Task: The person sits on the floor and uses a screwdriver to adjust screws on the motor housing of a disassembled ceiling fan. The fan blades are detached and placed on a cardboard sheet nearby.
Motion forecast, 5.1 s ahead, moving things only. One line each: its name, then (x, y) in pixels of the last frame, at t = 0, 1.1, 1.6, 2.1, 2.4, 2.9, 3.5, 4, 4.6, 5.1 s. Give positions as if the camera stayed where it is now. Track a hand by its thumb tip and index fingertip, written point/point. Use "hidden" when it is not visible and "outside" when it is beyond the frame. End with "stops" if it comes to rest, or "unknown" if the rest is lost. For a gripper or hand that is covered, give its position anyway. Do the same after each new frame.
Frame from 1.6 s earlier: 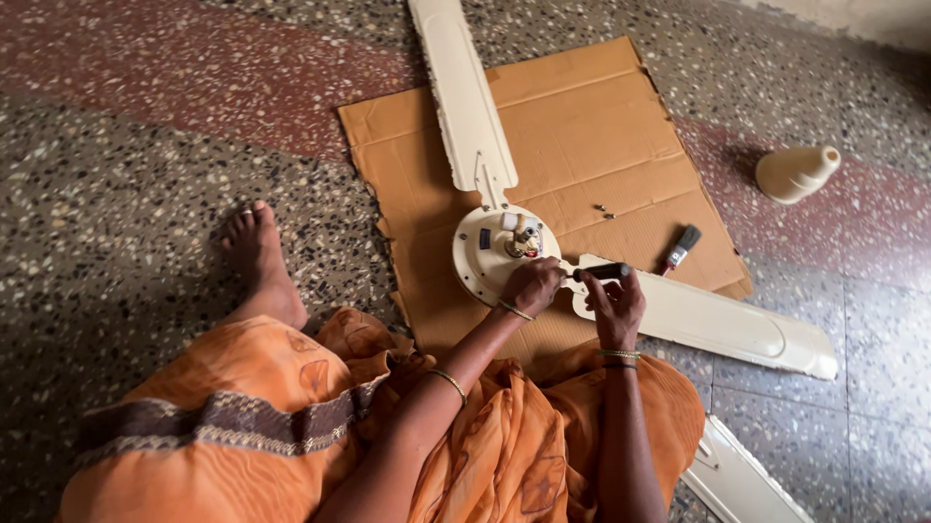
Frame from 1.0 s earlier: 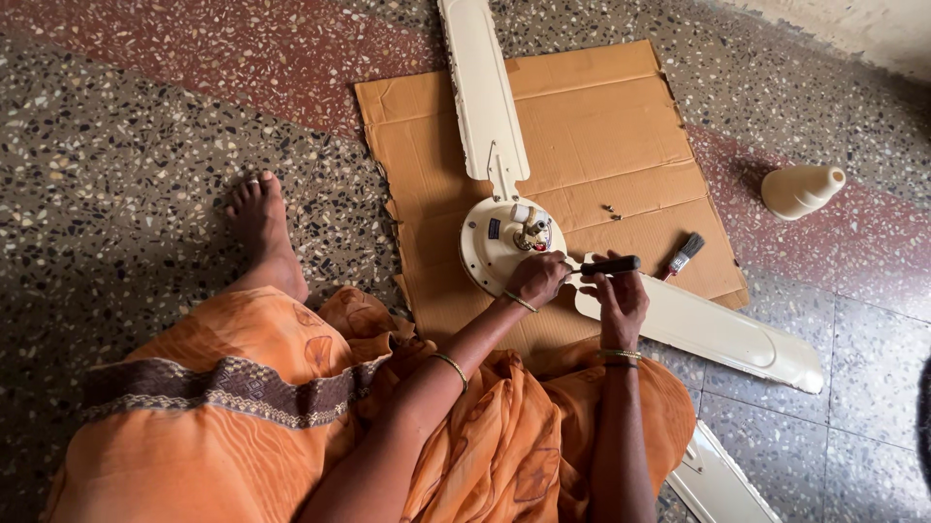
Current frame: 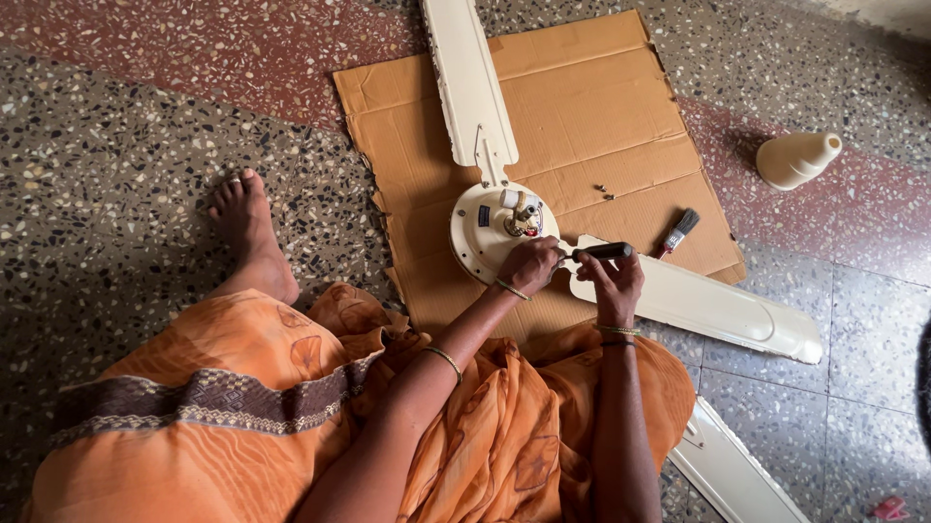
black-handled screwdriver: (598, 253) (604, 238) (599, 226) stops
left hand: (555, 258)/(550, 263) (561, 245)/(557, 251) (561, 239)/(563, 240) (565, 232)/(563, 237) stops
right hand: (584, 253)/(599, 247) (589, 237)/(602, 227) (593, 235)/(599, 213) (590, 220)/(598, 211) (588, 221)/(593, 209) (590, 218)/(600, 210) (595, 225)/(606, 201) (598, 221)/(606, 206) (595, 220)/(606, 211) (596, 224)/(608, 200)

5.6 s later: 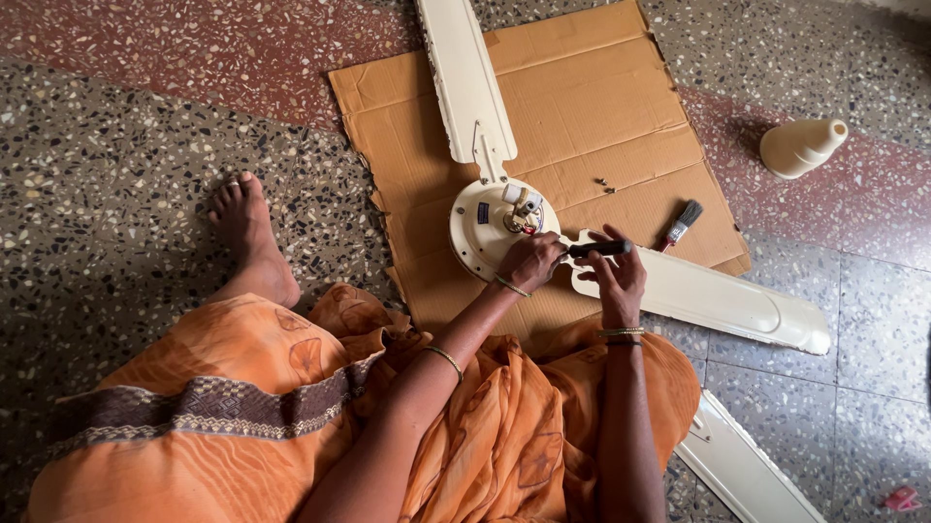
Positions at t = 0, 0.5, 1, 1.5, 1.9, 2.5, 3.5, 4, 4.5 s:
left hand: (556, 252)/(556, 255) (563, 259)/(556, 258) (560, 253)/(556, 254) (560, 255)/(556, 257) (557, 255)/(556, 256) (559, 256)/(559, 254) (558, 255)/(555, 255) (556, 255)/(555, 256) (562, 247)/(565, 235)
right hand: (595, 255)/(607, 233) (592, 251)/(625, 233) (592, 250)/(634, 228) (586, 254)/(634, 224) (587, 253)/(639, 223) (593, 258)/(643, 223) (585, 253)/(630, 224) (587, 250)/(621, 232) (581, 248)/(604, 237)

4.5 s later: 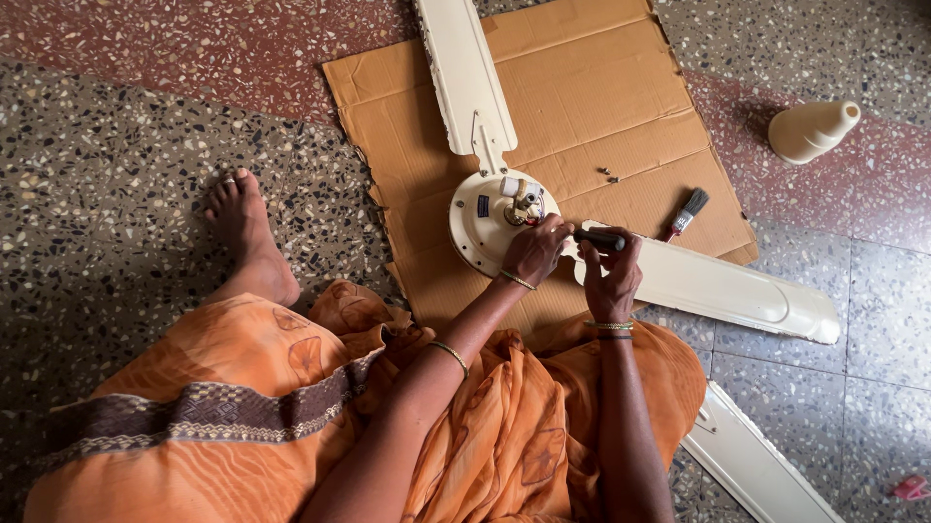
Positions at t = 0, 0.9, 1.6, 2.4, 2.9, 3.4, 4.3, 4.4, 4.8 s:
black-handled screwdriver: (596, 238) (579, 230) (555, 223) (545, 232) (546, 238) (550, 235) stops
left hand: (566, 240)/(569, 228) (551, 249)/(553, 247) (524, 248)/(524, 237) (515, 245)/(520, 240) (514, 245)/(519, 233) (515, 242)/(517, 234) (511, 239)/(516, 227) stops
right hand: (586, 241)/(609, 230) (568, 247)/(580, 220) (547, 241)/(557, 215) (539, 247)/(552, 220) (538, 247)/(550, 229) (536, 241)/(551, 231) (540, 247)/(561, 221) stops

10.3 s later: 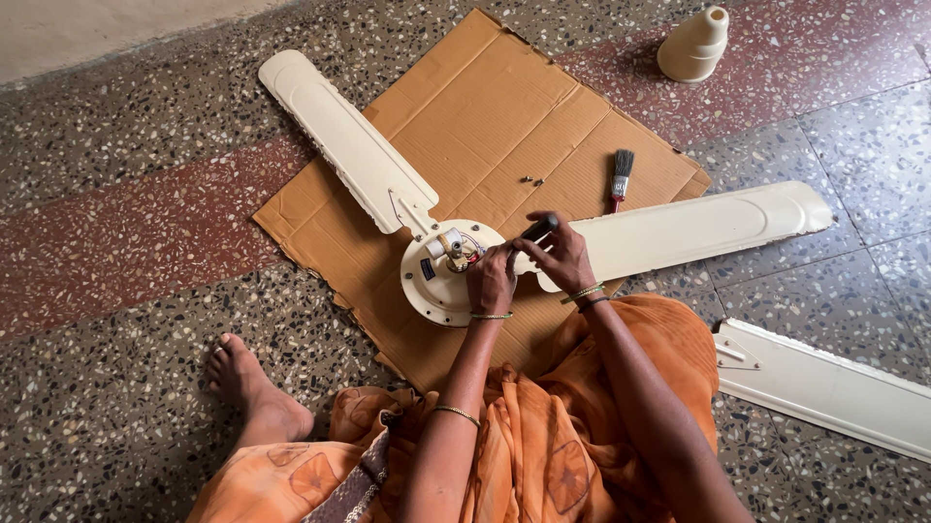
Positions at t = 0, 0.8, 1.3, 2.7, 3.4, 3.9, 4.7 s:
right hand: (520, 243)/(531, 217) (531, 234)/(557, 201) (529, 240)/(548, 197) (527, 242)/(538, 215) (526, 247)/(529, 222) stops

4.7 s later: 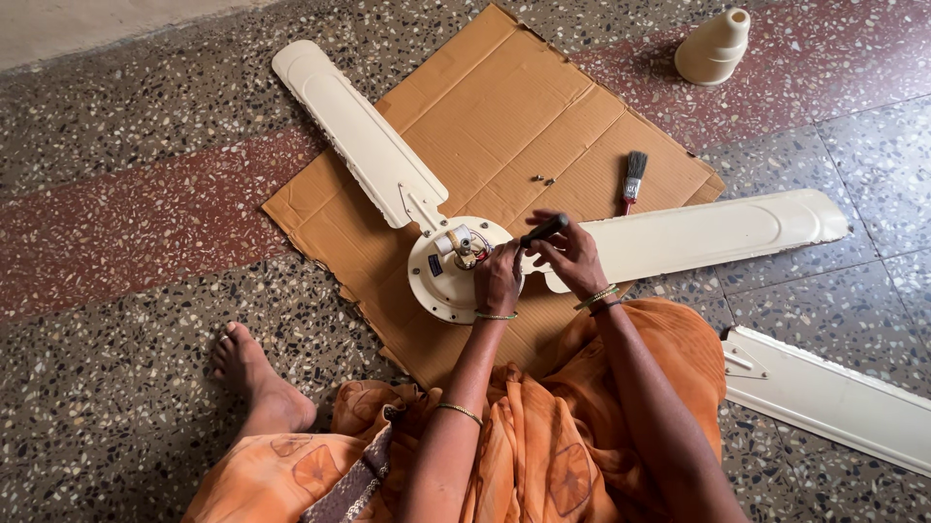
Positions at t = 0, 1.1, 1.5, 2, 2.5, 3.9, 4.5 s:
right hand: (537, 244)/(539, 218) (531, 239)/(547, 228) (531, 240)/(544, 227) (532, 245)/(540, 227) (534, 251)/(539, 224) (537, 251)/(539, 224) (537, 246)/(549, 234)

